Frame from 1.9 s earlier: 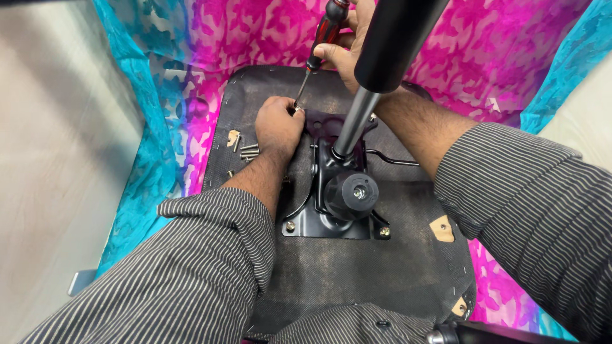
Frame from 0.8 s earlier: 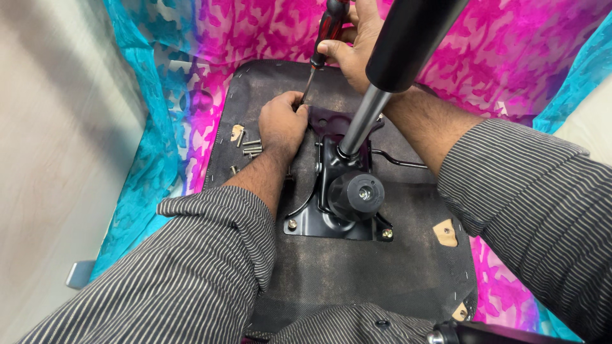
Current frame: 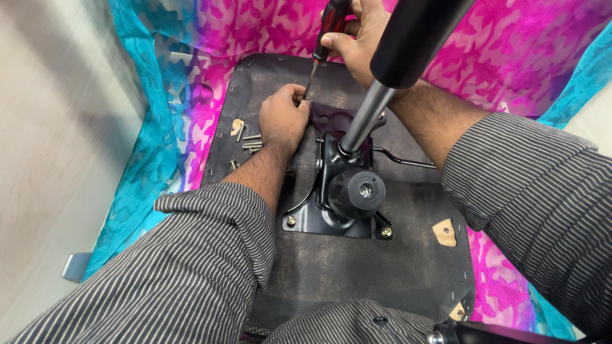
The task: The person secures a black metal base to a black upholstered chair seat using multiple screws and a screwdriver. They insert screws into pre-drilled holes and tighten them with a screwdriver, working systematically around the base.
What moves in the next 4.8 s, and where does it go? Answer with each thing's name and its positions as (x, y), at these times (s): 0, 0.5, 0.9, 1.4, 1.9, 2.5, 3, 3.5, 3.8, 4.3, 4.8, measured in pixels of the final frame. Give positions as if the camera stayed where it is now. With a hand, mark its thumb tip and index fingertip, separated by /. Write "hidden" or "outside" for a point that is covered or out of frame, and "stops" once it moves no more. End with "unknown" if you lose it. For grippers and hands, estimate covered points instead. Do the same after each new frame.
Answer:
right hand: (326, 37)/outside (327, 36)/outside (325, 37)/outside (330, 16)/outside (321, 20)/(317, 11) (310, 25)/(315, 7) (318, 35)/(322, 5) (310, 32)/(312, 22) (308, 34)/(314, 26) (309, 34)/(313, 29) (317, 36)/(319, 29)

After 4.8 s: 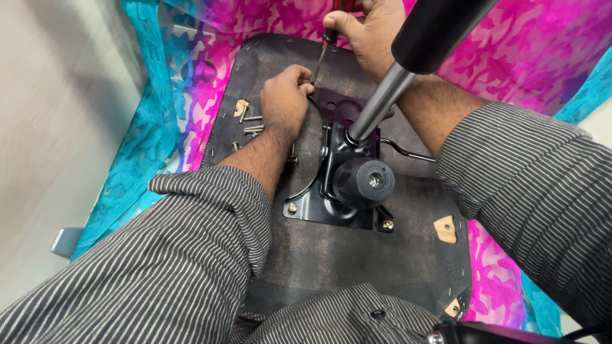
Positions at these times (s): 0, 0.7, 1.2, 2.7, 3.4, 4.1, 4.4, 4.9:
left hand: (309, 86)/(308, 78) (299, 87)/(308, 78) (310, 87)/(307, 79) (314, 89)/(308, 77) (317, 89)/(299, 68) (318, 92)/(303, 75) stops
right hand: (332, 16)/(334, 9) (336, 17)/outside (336, 23)/outside (337, 9)/(337, 27) (336, 11)/(330, 19) (332, 13)/(329, 22) (331, 14)/(328, 24) (331, 17)/(331, 32)

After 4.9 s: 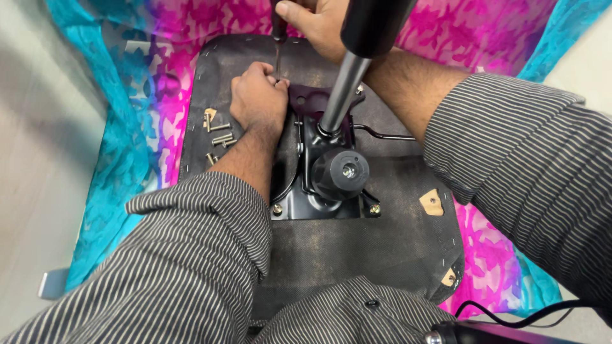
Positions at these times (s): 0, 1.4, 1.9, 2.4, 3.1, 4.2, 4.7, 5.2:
red and black screwdriver: (279, 30) (286, 31) (287, 31) (288, 30) (289, 30) (281, 27) (283, 23) (297, 23)
left hand: (286, 83)/(270, 72) (285, 85)/(276, 73) (284, 84)/(273, 75) (289, 84)/(275, 73) (285, 66)/(280, 68) (275, 67)/(278, 66) (284, 65)/(275, 66) (283, 66)/(285, 67)
right hand: (281, 6)/(285, 22) (285, 11)/(288, 17) (288, 7)/(295, 22) (289, 4)/(292, 9) (300, 9)/(320, 33) (287, 7)/outside (297, 9)/outside (321, 23)/outside

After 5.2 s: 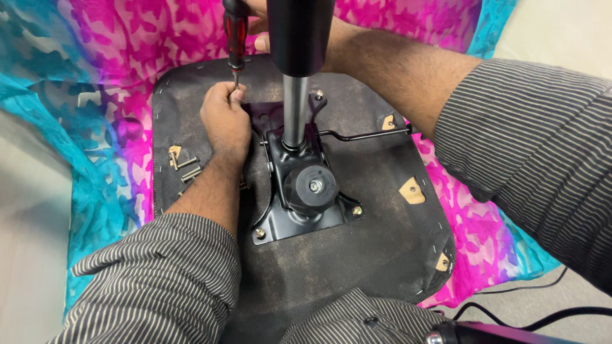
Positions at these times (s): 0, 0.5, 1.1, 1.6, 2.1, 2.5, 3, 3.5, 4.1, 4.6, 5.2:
red and black screwdriver: (236, 50) (240, 53) (232, 55) (230, 61) (231, 61) (236, 56) (237, 57) (233, 52) (227, 53) stops
left hand: (237, 90)/(239, 91) (244, 92)/(234, 97) (237, 92)/(236, 94) (234, 95)/(240, 91) (239, 96)/(230, 99) (236, 94)/(236, 93) (240, 93)/(231, 96) (235, 93)/(233, 97) (227, 96)/(233, 93) (236, 96)/(230, 99) (234, 95)/(229, 93)
right hand: (253, 48)/(230, 8) (259, 46)/(244, 17) (242, 47)/(233, 30) (243, 54)/(241, 45) (245, 59)/(250, 60) (262, 56)/(262, 58) (258, 47)/(274, 64) (245, 48)/outside (246, 50)/outside (245, 53)/(219, 19) (243, 59)/(210, 19)

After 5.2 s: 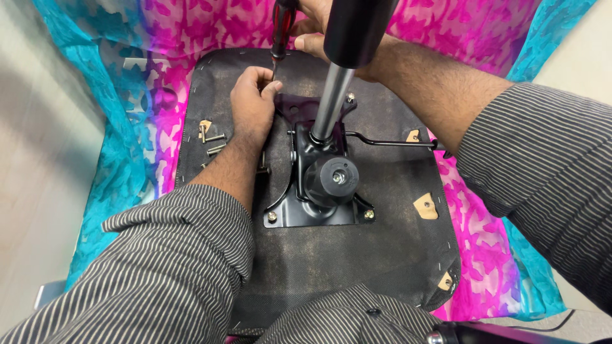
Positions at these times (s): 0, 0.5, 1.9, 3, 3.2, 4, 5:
right hand: (298, 47)/(276, 4) (313, 54)/outside (307, 57)/outside (302, 60)/outside (300, 62)/outside (282, 38)/(272, 16) (269, 35)/(273, 21)

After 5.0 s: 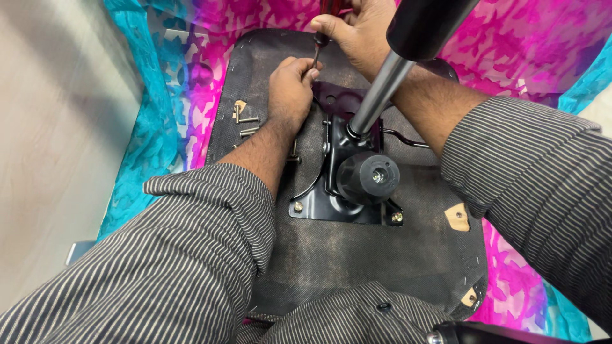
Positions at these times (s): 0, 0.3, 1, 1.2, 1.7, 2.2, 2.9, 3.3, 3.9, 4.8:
right hand: (317, 19)/(323, 5) (324, 17)/(317, 5) (328, 22)/outside (318, 26)/(329, 9) (319, 25)/(327, 5) (325, 27)/(331, 8) (322, 23)/(329, 12) (323, 28)/(324, 7) (325, 29)/(322, 24) (328, 28)/(324, 19)

